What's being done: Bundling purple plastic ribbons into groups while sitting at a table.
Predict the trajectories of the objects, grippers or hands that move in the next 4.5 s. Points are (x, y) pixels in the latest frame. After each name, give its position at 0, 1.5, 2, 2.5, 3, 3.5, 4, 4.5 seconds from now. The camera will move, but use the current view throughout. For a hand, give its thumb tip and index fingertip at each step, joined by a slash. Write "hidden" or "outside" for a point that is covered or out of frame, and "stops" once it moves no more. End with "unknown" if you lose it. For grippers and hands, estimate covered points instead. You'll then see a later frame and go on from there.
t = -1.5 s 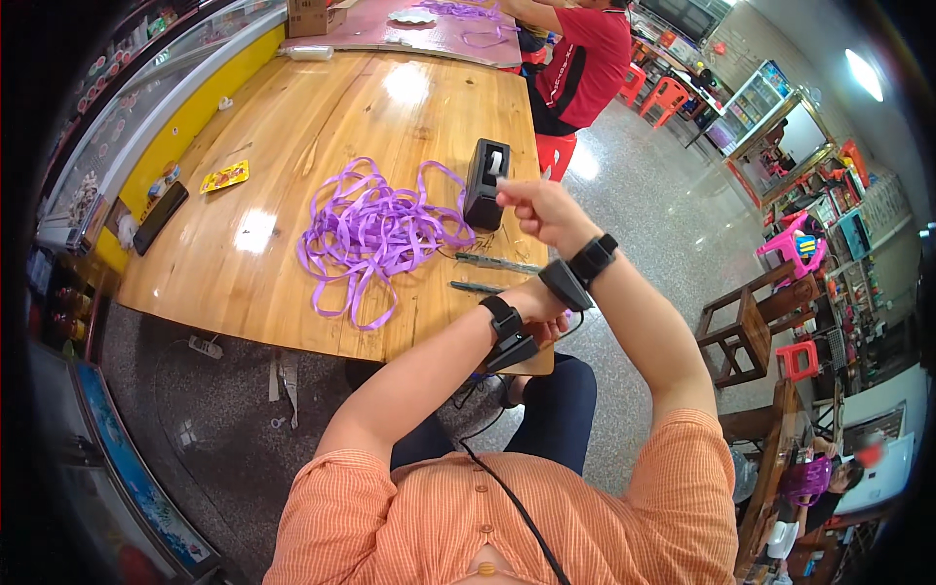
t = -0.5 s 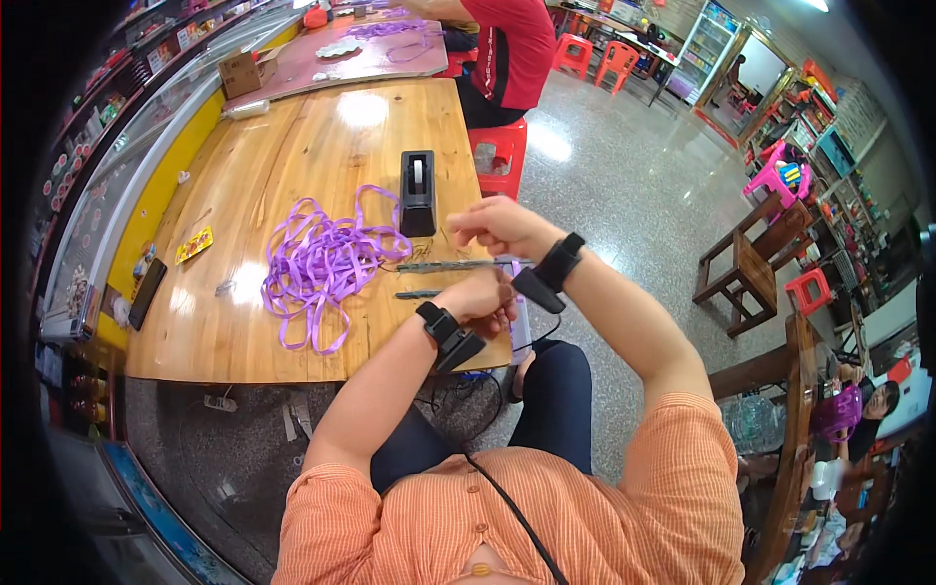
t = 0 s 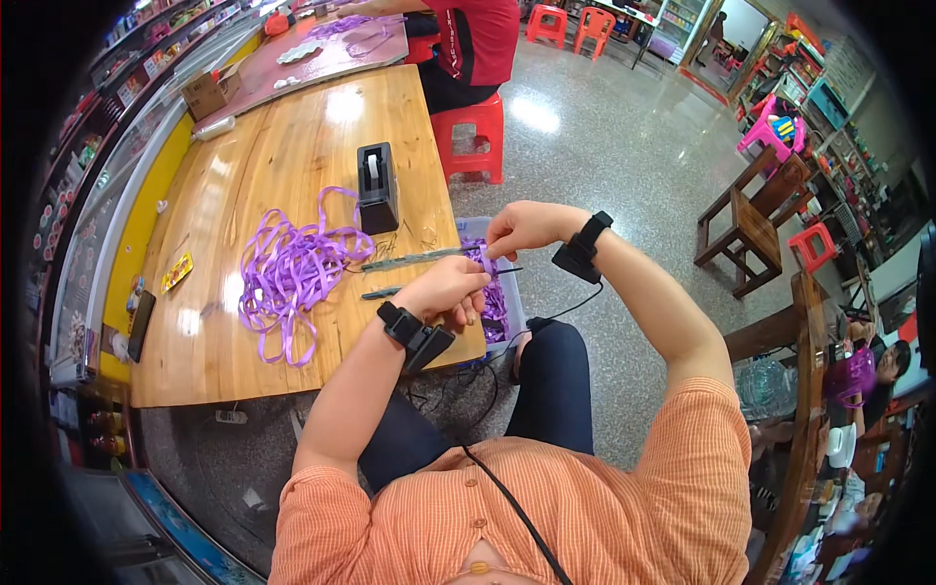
right hand: (489, 255)/(498, 257) (487, 261)/(479, 253) (496, 240)/(482, 239) (492, 259)/(485, 262) (478, 263)/(465, 268) (482, 266)/(466, 266) (478, 261)/(461, 261) (507, 234)/(481, 253)

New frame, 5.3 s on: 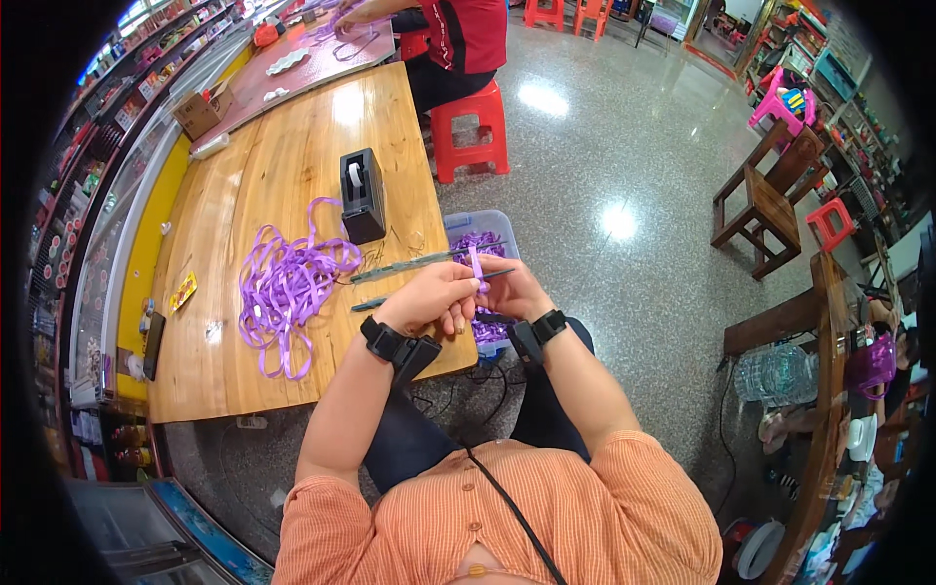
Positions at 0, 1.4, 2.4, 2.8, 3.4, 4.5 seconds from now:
purple ribbon: hidden (303, 212) (475, 280) (554, 270) (557, 273) (477, 260)
left hand: (476, 283)/(477, 295) (304, 194)/(306, 194) (413, 299)/(415, 298) (516, 278)/(515, 275) (511, 321)/(517, 305) (463, 260)/(472, 242)
right hand: (480, 257)/(465, 259) (524, 284)/(520, 263) (537, 263)/(527, 250) (590, 249)/(576, 240) (557, 246)/(551, 235) (467, 281)/(461, 283)

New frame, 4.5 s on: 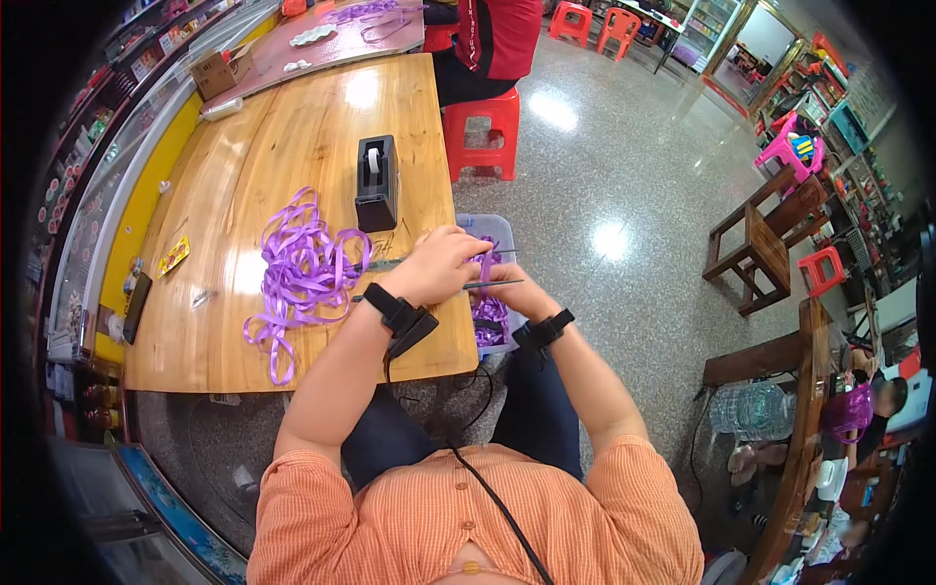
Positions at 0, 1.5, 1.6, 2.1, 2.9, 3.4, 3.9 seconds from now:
purple ribbon: (486, 265) (486, 346) (484, 343) (486, 327) (487, 348) (492, 354) (504, 370)
left hand: (474, 264)/(485, 247) (493, 395)/(488, 395) (492, 396)/(484, 397) (492, 403)/(489, 404) (497, 400)/(489, 403) (501, 408)/(492, 407) (513, 467)/(507, 460)
right hand: (472, 285)/(465, 285) (481, 417)/(479, 426) (487, 413)/(484, 418) (491, 372)/(479, 374) (481, 283)/(480, 286) (482, 297)/(481, 297) (488, 306)/(489, 303)

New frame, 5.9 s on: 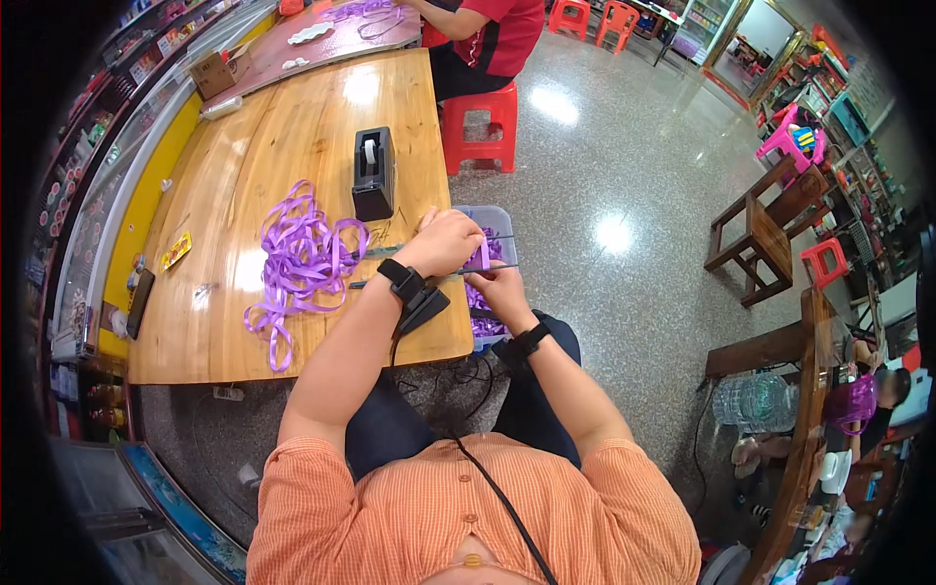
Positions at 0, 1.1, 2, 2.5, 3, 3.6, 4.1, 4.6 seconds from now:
purple ribbon: (484, 254) (490, 228) (485, 227) (484, 254) (486, 254) (485, 251) (485, 254) (495, 260)
left hand: (479, 240)/(475, 242) (473, 240)/(471, 239) (479, 236)/(478, 231) (477, 239)/(479, 239) (478, 239)/(477, 239) (481, 251)/(473, 274) (485, 264)/(487, 284) (494, 273)/(497, 285)
right hand: (466, 275)/(471, 275) (493, 241)/(493, 215) (482, 219)/(479, 205) (479, 271)/(470, 249) (489, 275)/(479, 280) (488, 275)/(479, 282) (505, 266)/(502, 278) (382, 166)/(396, 177)

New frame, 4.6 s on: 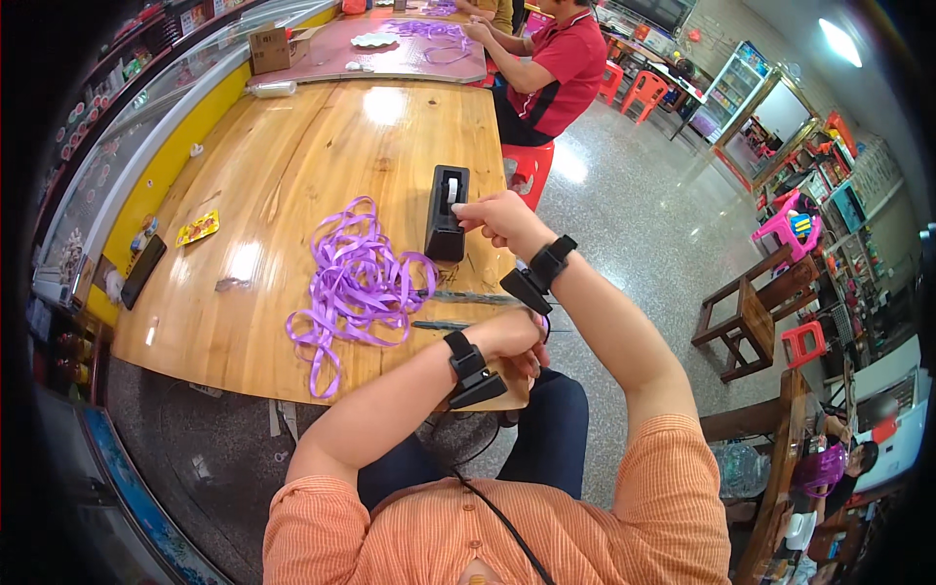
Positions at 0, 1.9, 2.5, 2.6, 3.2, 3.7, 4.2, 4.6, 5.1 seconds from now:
left hand: (543, 334)/(543, 346) (543, 339)/(535, 348) (542, 340)/(533, 348) (542, 340)/(533, 348) (543, 340)/(535, 349) (542, 341)/(534, 347) (542, 341)/(535, 346) (543, 340)/(538, 346) (523, 306)/(516, 316)
right hand: (458, 209)/(467, 222) (544, 310)/(546, 311) (544, 316)/(547, 308) (545, 315)/(552, 304) (538, 320)/(527, 319) (556, 313)/(543, 307) (532, 319)/(518, 316) (546, 314)/(526, 309) (533, 307)/(529, 311)

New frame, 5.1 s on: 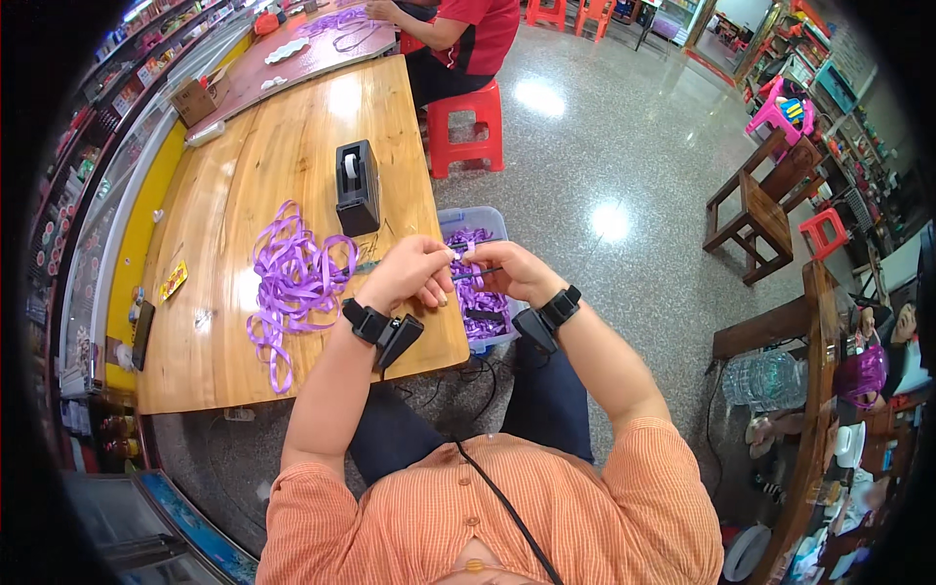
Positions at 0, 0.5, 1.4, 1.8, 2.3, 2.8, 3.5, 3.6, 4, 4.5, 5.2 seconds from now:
purple ribbon: (471, 260) (473, 264) (474, 258) (474, 260) (474, 258) (472, 260) (523, 256) (540, 257) hidden hidden hidden
left hand: (453, 254)/(453, 266) (459, 254)/(454, 275) (460, 257)/(454, 266) (469, 256)/(463, 262) (477, 278)/(475, 290) (481, 283)/(477, 292) (479, 276)/(483, 273) (480, 270)/(484, 261) (353, 531)/(375, 529) unknown
right hand: (471, 252)/(468, 257) (471, 249)/(467, 256) (484, 257)/(478, 264) (468, 265)/(478, 253) (480, 251)/(480, 254) (484, 257)/(480, 260) (519, 247)/(511, 252) (535, 250)/(528, 245) (501, 256)/(511, 230) (383, 316)/(369, 296) (305, 164)/(305, 161)

